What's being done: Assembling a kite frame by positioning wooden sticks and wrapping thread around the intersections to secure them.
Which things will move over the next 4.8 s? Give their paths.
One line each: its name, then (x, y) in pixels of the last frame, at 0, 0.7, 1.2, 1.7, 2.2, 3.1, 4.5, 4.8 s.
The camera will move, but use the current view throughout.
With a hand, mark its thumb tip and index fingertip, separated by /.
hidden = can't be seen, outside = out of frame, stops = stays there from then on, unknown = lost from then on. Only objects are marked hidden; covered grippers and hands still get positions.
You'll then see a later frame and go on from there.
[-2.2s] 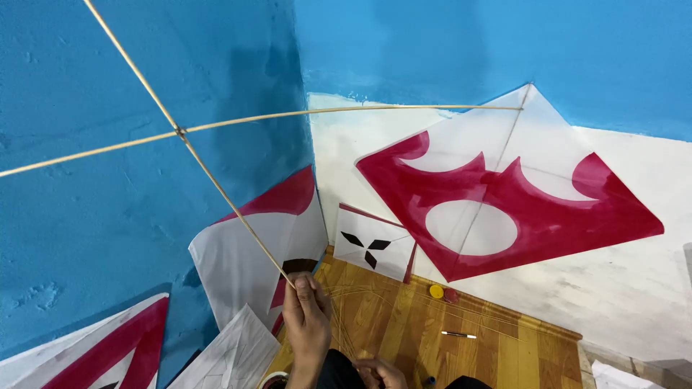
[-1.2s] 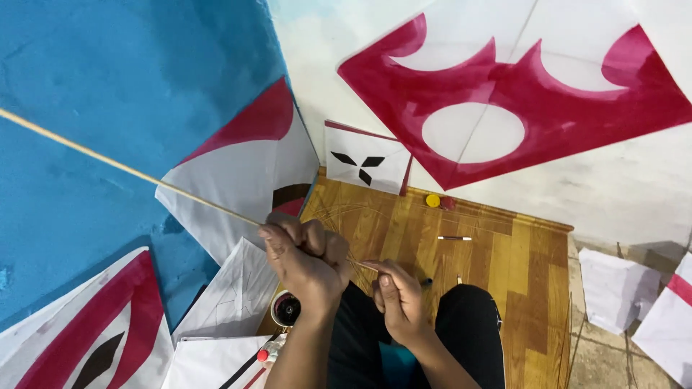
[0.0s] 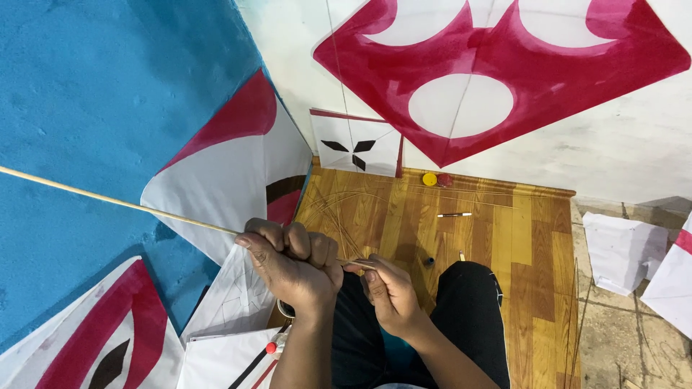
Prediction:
crossed bamboo kite frame: (119, 202) (119, 204) (120, 209) (124, 237) (130, 220) (137, 231) (132, 238) (131, 235)
left hand: (242, 241)/(281, 252) (243, 246)/(283, 256) (250, 251)/(287, 260) (251, 263)/(290, 267) (279, 257)/(320, 270) (291, 264)/(331, 279) (288, 270)/(328, 280) (287, 268)/(328, 279)
right hand: (369, 275)/(347, 267) (371, 277)/(346, 269) (375, 277)/(350, 268) (394, 281)/(373, 281) (399, 280)/(375, 283) (407, 286)/(389, 305) (405, 290)/(397, 316) (405, 289)/(393, 313)

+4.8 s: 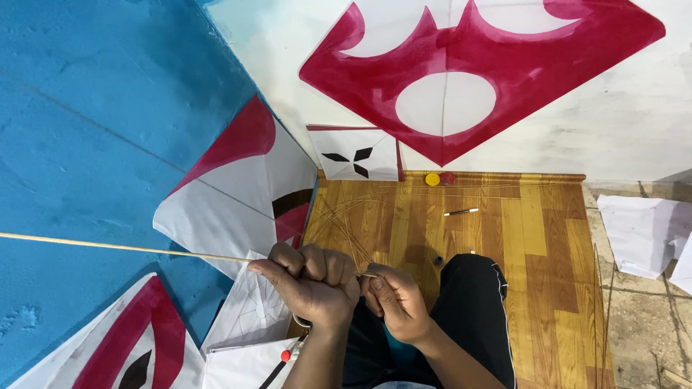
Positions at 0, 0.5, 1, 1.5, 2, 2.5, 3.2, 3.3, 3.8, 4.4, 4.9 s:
crossed bamboo kite frame: (119, 246) (120, 246) (120, 249) (121, 248) (121, 183) (296, 197) (289, 233) (292, 241) (289, 240) (284, 241) (283, 243)
left hand: (257, 267)/(299, 275) (258, 266)/(299, 276) (256, 269)/(298, 277) (259, 268)/(300, 278) (277, 235)/(312, 255) (405, 256)/(401, 235) (396, 286)/(399, 282) (391, 286)/(394, 281) (387, 288)/(396, 282) (385, 294)/(395, 282) (385, 296)/(393, 285)
right hand: (374, 280)/(369, 304) (371, 281)/(369, 306) (373, 283)/(367, 306) (368, 287)/(372, 311) (383, 274)/(377, 275) (419, 256)/(416, 258) (417, 293)/(409, 280) (410, 300)/(402, 287) (399, 313)/(399, 302) stops

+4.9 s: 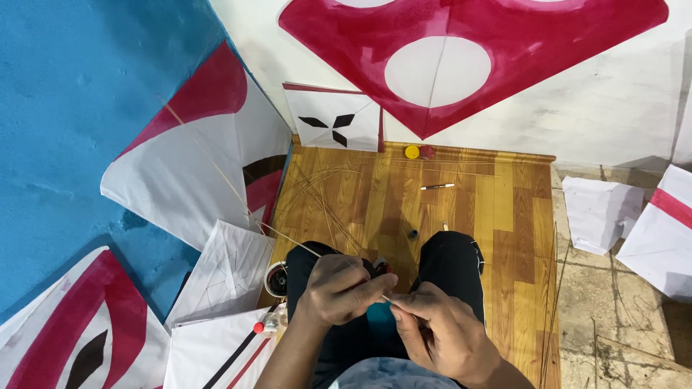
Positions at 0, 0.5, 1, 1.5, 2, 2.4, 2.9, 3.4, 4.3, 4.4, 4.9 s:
right hand: (397, 312)/(397, 300) (396, 312)/(395, 300) (396, 312)/(394, 300) (394, 312)/(393, 300) (397, 315)/(394, 302) (396, 312)/(392, 301) (396, 311)/(386, 296) (396, 312)/(398, 297) (402, 311)/(404, 298) (400, 310)/(406, 298) (404, 301)/(403, 286)

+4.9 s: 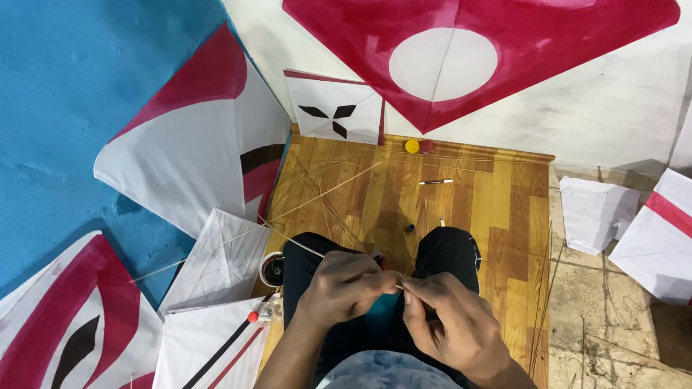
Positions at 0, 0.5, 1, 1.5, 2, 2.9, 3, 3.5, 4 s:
crossed bamboo kite frame: (266, 224) (268, 227) (266, 231) (246, 222) (234, 227) (224, 230) (226, 229) (234, 229) (226, 224)
left hand: (388, 277)/(397, 279) (397, 288)/(404, 264) (391, 288)/(393, 279) (401, 287)/(402, 270) (393, 282)/(393, 277) (386, 277)/(391, 279) (387, 281)/(390, 281) (386, 284)/(389, 287) (380, 280)/(387, 282)
right hand: (407, 296)/(406, 282) (406, 296)/(407, 284) (398, 298)/(409, 296) (408, 290)/(410, 276) (416, 300)/(411, 286) (410, 296)/(410, 288) (410, 297)/(408, 290) (402, 300)/(403, 296) (406, 297)/(406, 289)

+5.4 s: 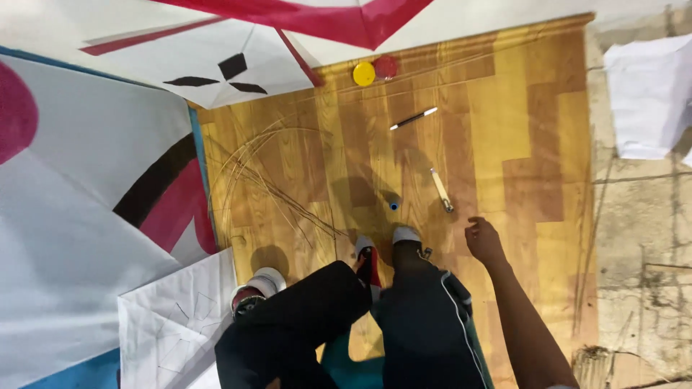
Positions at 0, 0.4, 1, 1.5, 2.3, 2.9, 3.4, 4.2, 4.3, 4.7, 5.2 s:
pale yellow utility knife: (441, 190) (440, 187) (486, 192) outside outside outside outside outside outside outside outside
right hand: (467, 229)/(470, 220) (446, 206)/(457, 199) (490, 200)/(478, 197) outside outside outside outside outside outside outside outside

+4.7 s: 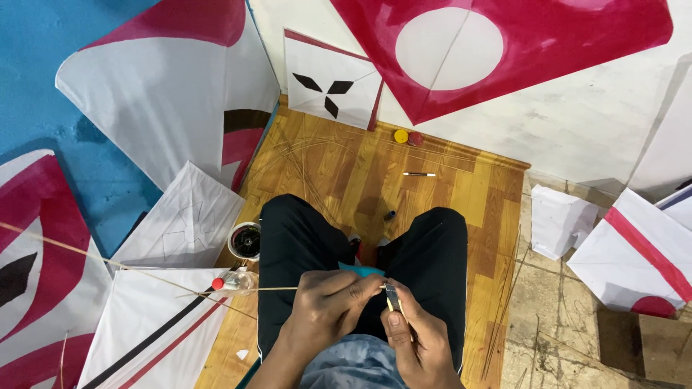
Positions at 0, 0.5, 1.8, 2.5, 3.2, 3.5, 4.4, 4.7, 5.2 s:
crossed bamboo kite frame: (200, 293) (181, 295) (179, 311) (198, 312) (198, 312) (199, 312) (195, 305) (189, 301) (213, 240)
pale yellow utility knife: (395, 305) (402, 306) (402, 299) (394, 296) (391, 293) (390, 291) (388, 290) (387, 290) (414, 262)
left hand: (372, 287)/(381, 279) (369, 286)/(375, 277) (373, 292)/(375, 284) (373, 291)/(377, 288) (372, 290)/(375, 285) (372, 289)/(375, 287) (378, 293)/(387, 282) (378, 296)/(384, 287) (400, 332)/(402, 336)
right hand: (392, 319)/(393, 282) (400, 313)/(383, 282) (393, 303)/(383, 283) (388, 303)/(378, 271) (387, 303)/(373, 273) (386, 301)/(372, 273) (387, 300)/(380, 274) (388, 301)/(379, 276) (402, 263)/(391, 239)

